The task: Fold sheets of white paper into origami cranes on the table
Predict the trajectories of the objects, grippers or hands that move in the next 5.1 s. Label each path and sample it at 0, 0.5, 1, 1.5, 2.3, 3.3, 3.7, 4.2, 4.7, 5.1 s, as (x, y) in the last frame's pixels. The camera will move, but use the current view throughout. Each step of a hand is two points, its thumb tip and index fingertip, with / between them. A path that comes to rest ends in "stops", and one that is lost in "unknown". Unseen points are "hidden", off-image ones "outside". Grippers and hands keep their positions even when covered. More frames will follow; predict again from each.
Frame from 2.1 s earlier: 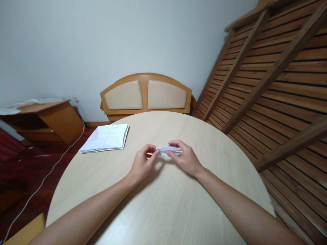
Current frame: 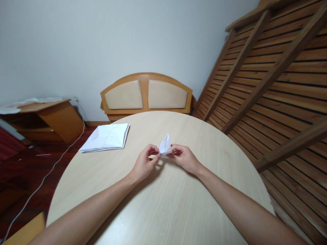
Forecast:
white paper crane: (165, 148) (163, 154) (165, 153) (163, 150) (163, 148) (164, 160) (164, 159) (164, 164) stops
left hand: (162, 154)/(159, 153) (160, 154)/(161, 156) (164, 155)/(160, 154) (161, 154)/(159, 148) (159, 154)/(164, 151) (162, 156)/(162, 158) (161, 158)/(164, 158) (163, 158)/(164, 160) (162, 159)/(161, 163) (162, 159)/(161, 164)
right hand: (165, 156)/(165, 155) (166, 154)/(167, 151) (166, 154)/(171, 147) (166, 155)/(166, 146) (168, 153)/(165, 151) (165, 157)/(166, 159) (166, 158)/(165, 160) (166, 156)/(163, 150) (168, 152)/(165, 153) (169, 153)/(168, 154)

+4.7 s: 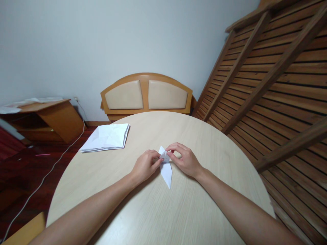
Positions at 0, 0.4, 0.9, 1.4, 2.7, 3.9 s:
white paper crane: (166, 165) (166, 164) (166, 166) (167, 166) (167, 164) (186, 127)
left hand: (162, 159)/(162, 163) (162, 159)/(161, 164) (162, 159)/(162, 163) (163, 159)/(162, 164) (162, 156)/(162, 155) (154, 154)/(154, 149)
right hand: (168, 152)/(165, 153) (170, 153)/(169, 154) (167, 154)/(166, 154) (165, 157)/(162, 157) (168, 152)/(167, 146) (193, 120)/(193, 117)

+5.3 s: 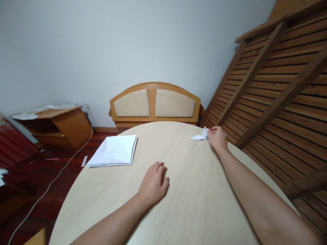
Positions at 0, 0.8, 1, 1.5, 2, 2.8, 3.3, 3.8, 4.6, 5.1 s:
white paper crane: (202, 135) (207, 140) stops
white square paper sheet: (115, 150) (115, 150) (113, 151) (112, 151) (162, 171) (178, 194) (179, 184) (178, 183) (175, 179) (175, 176)
left hand: (167, 178)/(168, 171) (133, 159)/(129, 151) (131, 158)/(125, 153) (133, 159)/(133, 161) (183, 207)/(182, 209) (175, 196)/(174, 176) (175, 196)/(175, 177) (174, 194)/(173, 175) (168, 203)/(172, 182) (162, 213)/(172, 192)
right hand: (208, 130)/(211, 129) (191, 169)/(192, 163) (192, 171)/(193, 163) (192, 171)/(193, 164) (191, 168)/(189, 172) (175, 199)/(172, 176) (178, 186)/(178, 167) (184, 202)/(177, 180) (190, 225)/(178, 184) (190, 216)/(179, 185)

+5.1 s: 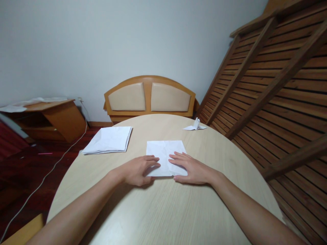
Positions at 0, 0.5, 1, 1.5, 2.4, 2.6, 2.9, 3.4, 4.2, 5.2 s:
white square paper sheet: (166, 158) (167, 155) (166, 153) (170, 157) (169, 163) (170, 162) (169, 160) (169, 160) (171, 155) (170, 152)
left hand: (151, 181)/(160, 166) (152, 161)/(150, 168) (150, 152)/(149, 149) (157, 162)/(162, 151) unknown
right hand: (175, 181)/(168, 161) (186, 179)/(179, 158) (184, 156)/(181, 155) (183, 156)/(180, 146) (173, 168)/(174, 152) (177, 162)/(178, 150) (170, 172)/(167, 156) (173, 172)/(170, 156) (175, 164)/(171, 163) (179, 151)/(176, 152)

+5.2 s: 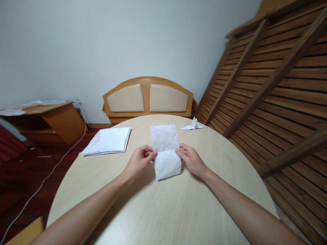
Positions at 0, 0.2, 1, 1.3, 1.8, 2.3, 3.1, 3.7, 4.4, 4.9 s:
white square paper sheet: (166, 151) (168, 154) (169, 170) (170, 176) (165, 171) (171, 164) (166, 160) (170, 150) stops
left hand: (160, 153)/(155, 154) (159, 153)/(156, 152) (161, 158)/(160, 156) (164, 161)/(163, 161) (159, 156)/(158, 156) (170, 181)/(171, 161) (156, 154)/(158, 151) (158, 158)/(161, 157) (159, 163)/(161, 158) (157, 160)/(160, 158)
right hand: (174, 150)/(172, 151) (174, 150)/(173, 151) (169, 158)/(168, 152) (166, 161)/(166, 163) (171, 158)/(168, 158) (175, 151)/(174, 152) (173, 155)/(173, 143) (180, 153)/(175, 152) (171, 164)/(170, 164) (177, 157)/(172, 156)

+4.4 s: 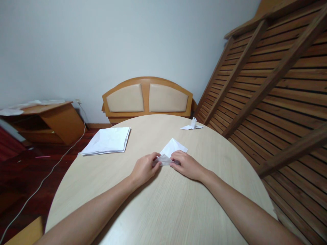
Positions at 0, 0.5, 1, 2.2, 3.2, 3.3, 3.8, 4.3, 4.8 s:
white square paper sheet: (171, 151) (169, 150) (170, 153) (169, 152) (173, 152) (173, 152) (171, 155) (171, 155) (168, 163)
left hand: (159, 162)/(160, 157) (156, 159)/(160, 157) (153, 158)/(163, 155) (158, 163)/(163, 155) (162, 168)/(166, 160) (162, 168)/(166, 160) (160, 163)/(162, 163) (159, 162)/(163, 161) (160, 157)/(161, 157)
right hand: (170, 163)/(169, 164) (176, 156)/(171, 156) (181, 156)/(174, 157) (173, 158)/(171, 155) (173, 167)/(167, 158) (174, 164)/(169, 160) (173, 169)/(168, 165) (170, 162)/(167, 161) (174, 153)/(176, 151)

